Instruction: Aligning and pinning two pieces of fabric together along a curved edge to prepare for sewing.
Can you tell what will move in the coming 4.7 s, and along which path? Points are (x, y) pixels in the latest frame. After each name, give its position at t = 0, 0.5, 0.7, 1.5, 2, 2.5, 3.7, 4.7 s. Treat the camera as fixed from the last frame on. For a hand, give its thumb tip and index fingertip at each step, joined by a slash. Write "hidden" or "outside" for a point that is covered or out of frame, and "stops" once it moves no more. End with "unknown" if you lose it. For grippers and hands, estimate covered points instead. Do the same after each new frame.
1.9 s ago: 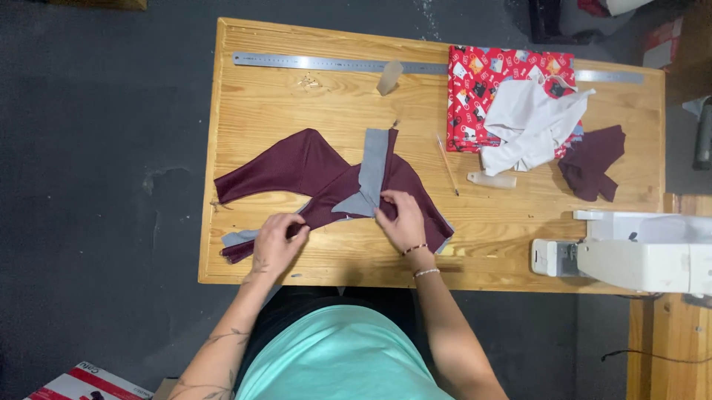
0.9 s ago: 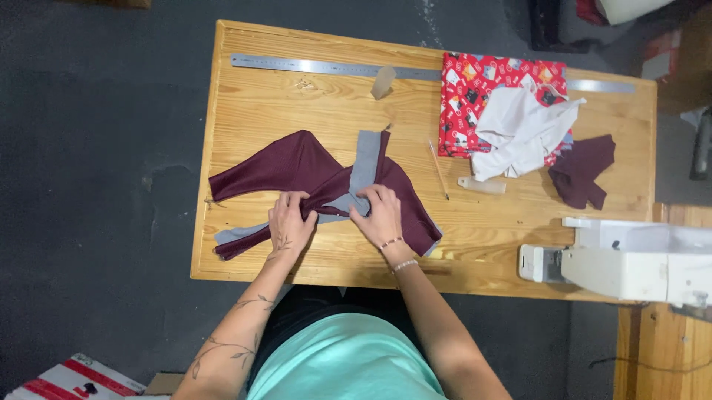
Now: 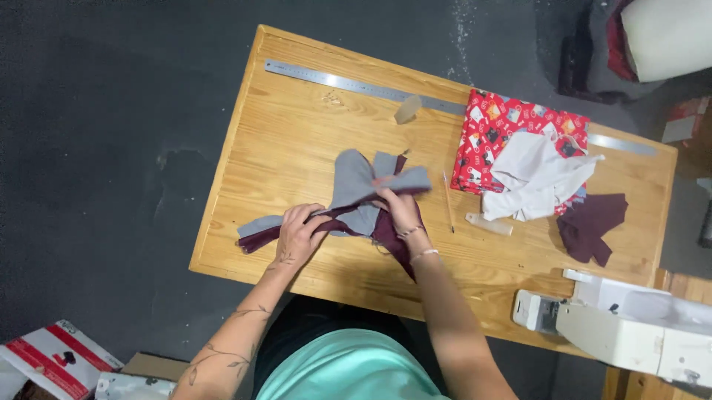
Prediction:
maroon and gray layered fabric piece: (352, 208) (366, 209) (362, 209) (360, 212) (366, 215) stops
left hand: (329, 226)/(331, 220) (341, 226)/(346, 220) (343, 224)/(348, 218) (333, 222)/(342, 213) (335, 226)/(344, 215) (331, 228)/(339, 221) (360, 209)/(356, 206) (347, 220)/(352, 216)
right hand: (373, 186)/(381, 178) (398, 193)/(420, 192) (402, 194)/(413, 177) (398, 195)/(415, 183) (407, 242)/(411, 241) (392, 228)/(405, 194) (371, 242)/(374, 222) (378, 226)/(377, 217)

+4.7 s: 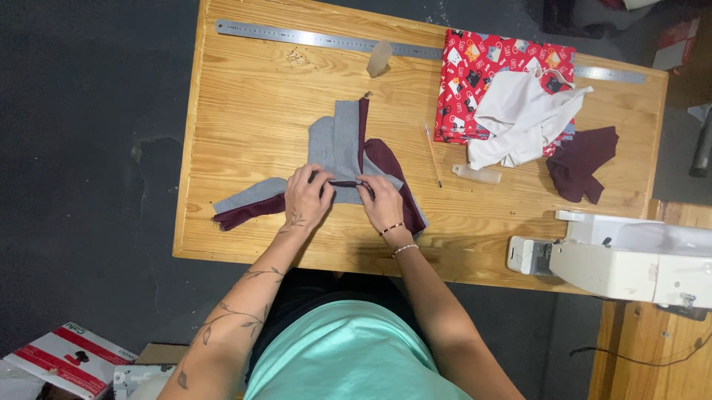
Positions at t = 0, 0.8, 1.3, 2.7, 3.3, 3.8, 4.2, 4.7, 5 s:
maroon and gray layered fabric piece: (346, 176) (338, 173) (357, 175) (360, 168) (347, 204) (353, 233) (343, 214) (338, 216) (336, 222)
left hand: (326, 184)/(331, 180) (318, 144)/(307, 127) (346, 167)/(352, 168) (347, 160)/(347, 152) (342, 156)/(344, 163) (327, 228)/(335, 224) (314, 213)/(318, 202) (309, 229)/(312, 209) (308, 236)/(310, 224)
right hand: (359, 188)/(357, 179) (347, 139)/(345, 127) (353, 147)/(353, 135) (376, 181)/(385, 150) (358, 195)/(351, 190) (391, 292)/(376, 265) (410, 188)/(407, 183) (358, 195)/(348, 185) (325, 205)/(315, 205)

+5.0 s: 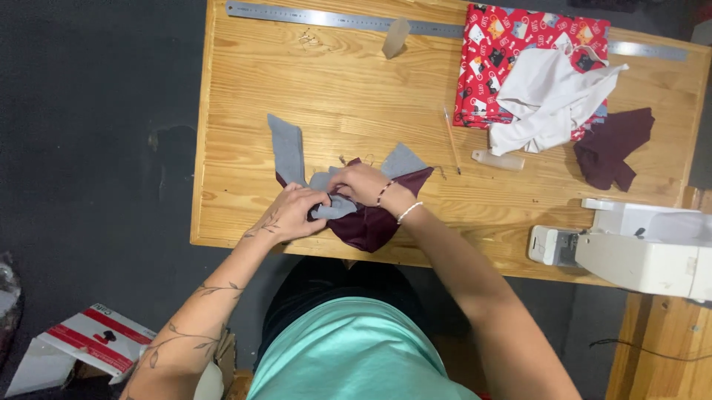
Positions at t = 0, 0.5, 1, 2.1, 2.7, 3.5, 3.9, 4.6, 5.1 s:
maroon and gray layered fabric piece: (350, 210) (344, 219) (346, 225) (348, 227) (343, 224) stops
left hand: (322, 223)/(325, 211) (317, 237)/(312, 229) (319, 209)/(327, 211) (335, 216)/(329, 202) (343, 208)/(340, 204) (322, 221)/(320, 213) (325, 233)/(325, 230) (324, 216)/(326, 215) (320, 243)/(322, 237)
right hand: (339, 192)/(329, 192) (351, 216)/(354, 215) (344, 216)/(346, 217) (356, 220)/(339, 218) (342, 224)/(346, 224) (342, 216)/(344, 209) (345, 227)/(347, 213) (343, 225)/(346, 225) (350, 244)/(348, 227)

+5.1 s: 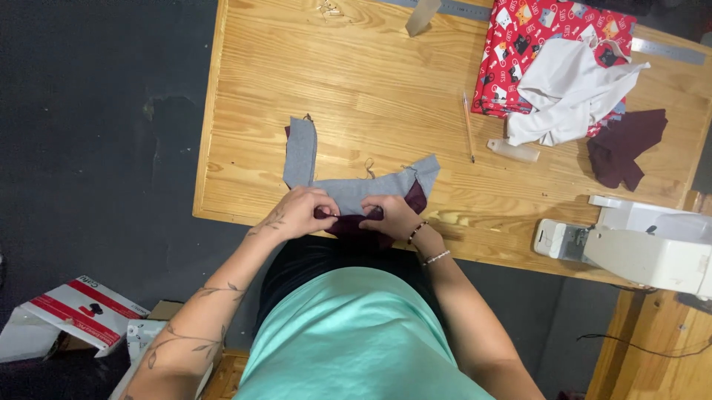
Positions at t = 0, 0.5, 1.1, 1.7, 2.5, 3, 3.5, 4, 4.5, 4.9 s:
maroon and gray layered fabric piece: (353, 206) (344, 205) (343, 210) (343, 208) (341, 206) (339, 206) (337, 204) stops
left hand: (333, 223)/(334, 217) (327, 223)/(325, 217) (325, 225)/(327, 219) (327, 220)/(327, 213) (325, 223)/(323, 208) (317, 211)/(316, 209) (311, 218)/(312, 210) (319, 219)/(318, 209) (313, 219)/(314, 210) (313, 221)/(311, 211)
right hand: (361, 226)/(359, 209) (340, 223)/(340, 211) (348, 228)/(349, 206) (352, 219)/(351, 212) (330, 222)/(332, 211) (328, 215)/(327, 209) (329, 216)/(326, 209) (327, 217)/(322, 209) (323, 222)/(316, 210) (320, 220)/(315, 211)

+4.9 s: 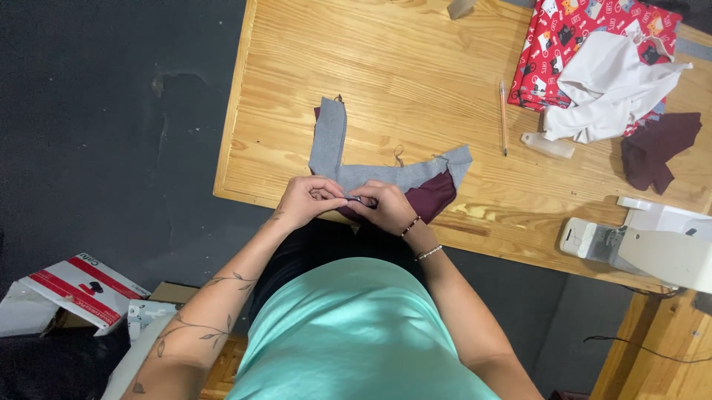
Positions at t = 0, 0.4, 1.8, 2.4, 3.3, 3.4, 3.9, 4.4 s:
left hand: (344, 205)/(343, 195) (347, 204)/(344, 196) (343, 208)/(342, 180) (347, 197)/(347, 184) (355, 202)/(353, 191) (355, 202)/(352, 190) (358, 195)/(356, 186) (360, 196)/(358, 191)
right hand: (352, 205)/(347, 196) (352, 204)/(344, 196) (357, 197)/(352, 191) (356, 200)/(351, 193) (374, 212)/(374, 181) (381, 207)/(381, 185) (393, 191)/(390, 189) (361, 190)/(361, 183)

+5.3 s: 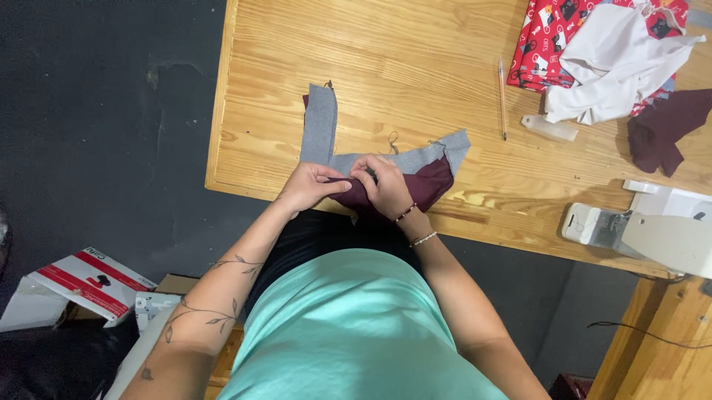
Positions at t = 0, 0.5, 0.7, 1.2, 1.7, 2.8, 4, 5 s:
maroon and gray layered fabric piece: (360, 181) (360, 181) (360, 181) (358, 179) (358, 180) (361, 177) (402, 169) (418, 167)
left hand: (348, 188)/(347, 180) (345, 183)/(340, 179) (341, 181)/(335, 174) (343, 179)/(340, 170) (342, 188)/(341, 169) (348, 187)/(338, 167) (371, 146)/(374, 137) (415, 159)/(409, 150)
right hand: (352, 171)/(353, 171) (344, 177)/(347, 175) (341, 177)/(345, 176) (343, 167)/(345, 168) (348, 164)/(348, 165) (355, 184)/(351, 165) (481, 170)/(493, 160) (487, 144)/(495, 141)

